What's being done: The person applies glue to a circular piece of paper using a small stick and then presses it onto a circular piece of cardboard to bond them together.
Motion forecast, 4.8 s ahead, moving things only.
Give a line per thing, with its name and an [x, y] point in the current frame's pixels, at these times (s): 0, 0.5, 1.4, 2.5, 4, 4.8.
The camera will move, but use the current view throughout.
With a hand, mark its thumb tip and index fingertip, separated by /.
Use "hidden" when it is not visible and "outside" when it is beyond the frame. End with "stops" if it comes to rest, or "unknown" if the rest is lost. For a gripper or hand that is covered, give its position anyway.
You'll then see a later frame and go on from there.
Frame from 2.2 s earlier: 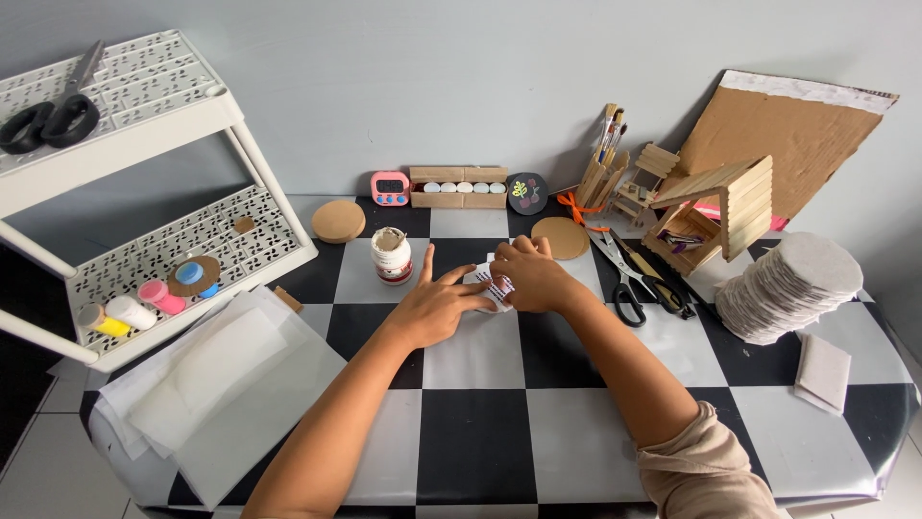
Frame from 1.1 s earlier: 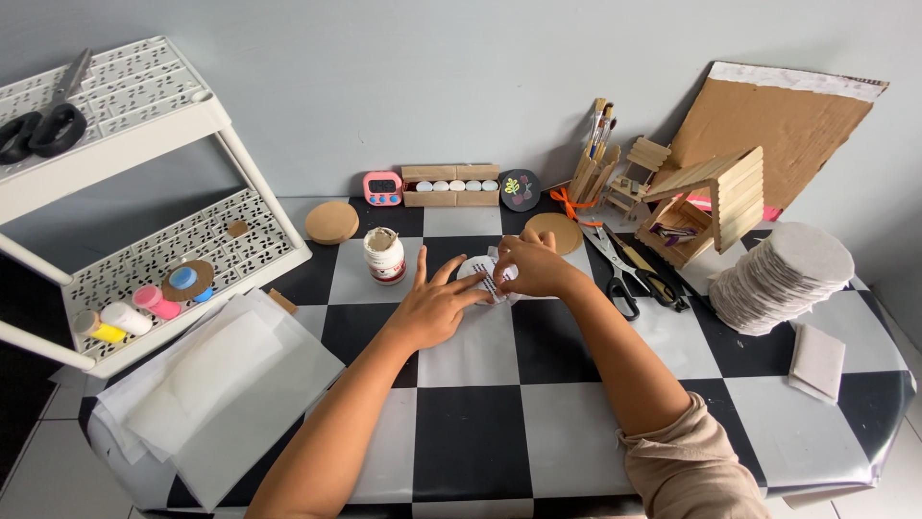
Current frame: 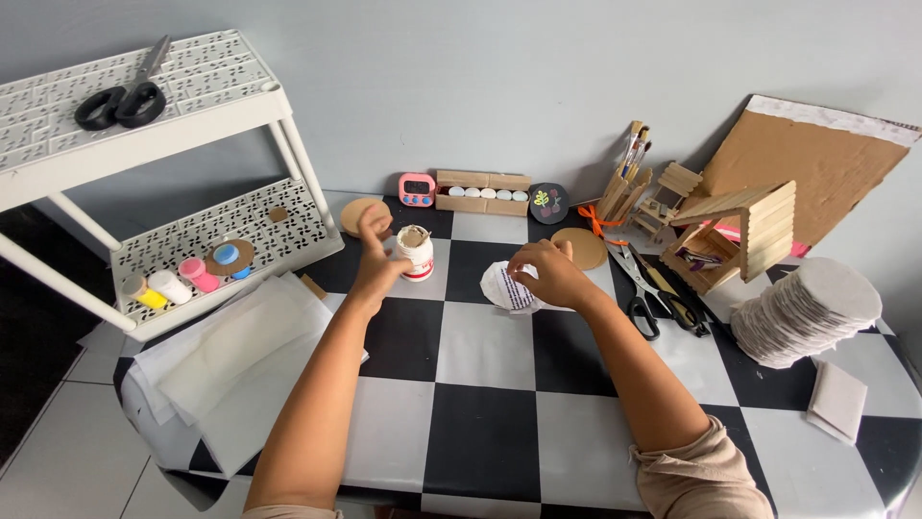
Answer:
white glue jar with red label: [415, 254] [459, 266] [428, 255] stops
small wooden glue stick: [418, 235] [470, 265] [429, 241] stops
left hand: [408, 267]/[377, 210] [464, 291]/[454, 234] [449, 270]/[413, 220] [467, 303]/[495, 308] stops
right hand: [518, 278]/[510, 276] [487, 279]/[476, 263] [500, 321]/[504, 303] [505, 303]/[509, 287] [507, 305]/[504, 290] [512, 293]/[506, 291]

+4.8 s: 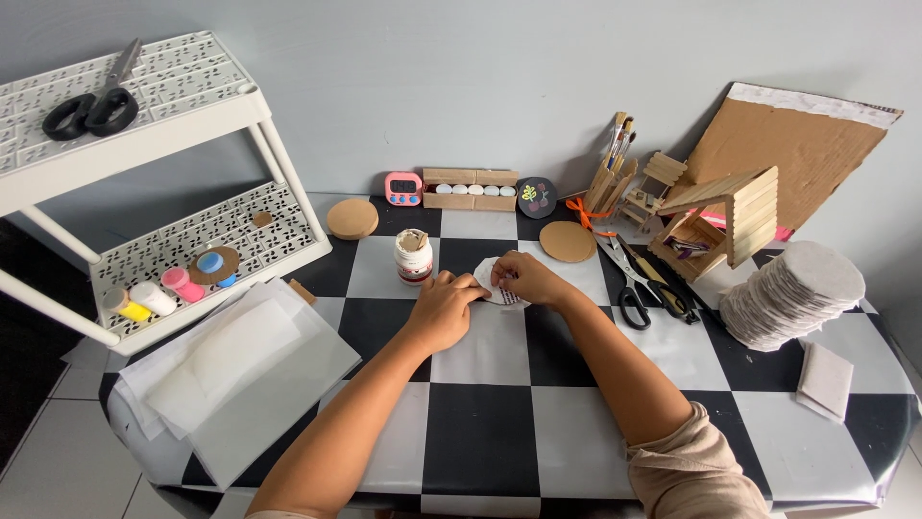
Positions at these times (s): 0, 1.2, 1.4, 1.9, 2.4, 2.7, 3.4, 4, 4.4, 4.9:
white glue jar with red label: [413, 257] [413, 257] [413, 257] [413, 257] [414, 253] [424, 253] [455, 266] [439, 255] [446, 261] [453, 264]
small wooden glue stick: [415, 239] [415, 239] [415, 239] [415, 239] [415, 238] [426, 239] [444, 244] [446, 245] [465, 265] [472, 263]
left hand: [460, 303]/[482, 298] [463, 308]/[486, 297] [461, 307]/[483, 294] [460, 301]/[482, 294] [424, 271]/[385, 220] [455, 269]/[419, 235] [479, 288]/[462, 252] [460, 274]/[434, 232] [456, 280]/[447, 237] [460, 283]/[454, 239]
right hand: [501, 287]/[494, 286] [496, 297]/[493, 284] [496, 297]/[494, 284] [508, 277]/[494, 285] [512, 260]/[499, 262] [509, 250]/[496, 247] [489, 270]/[479, 272] [498, 258]/[485, 258] [490, 274]/[479, 251] [482, 269]/[474, 264]

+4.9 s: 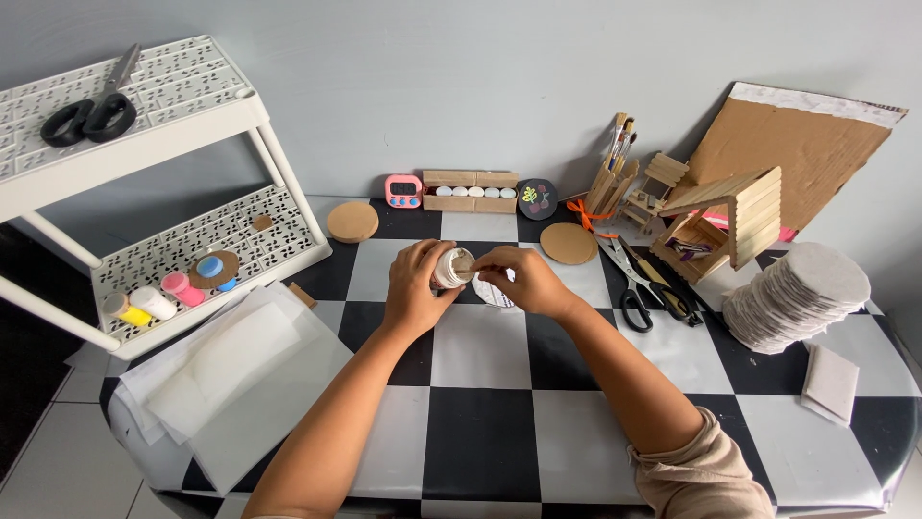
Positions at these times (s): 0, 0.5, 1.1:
white glue jar with red label: [452, 268] [449, 267] [410, 262]
small wooden glue stick: [471, 268] [480, 254] [522, 252]
left hand: [459, 288]/[453, 243] [453, 287]/[448, 242] [417, 270]/[414, 236]
right hand: [481, 274]/[473, 269] [505, 241]/[498, 241] [554, 242]/[541, 237]

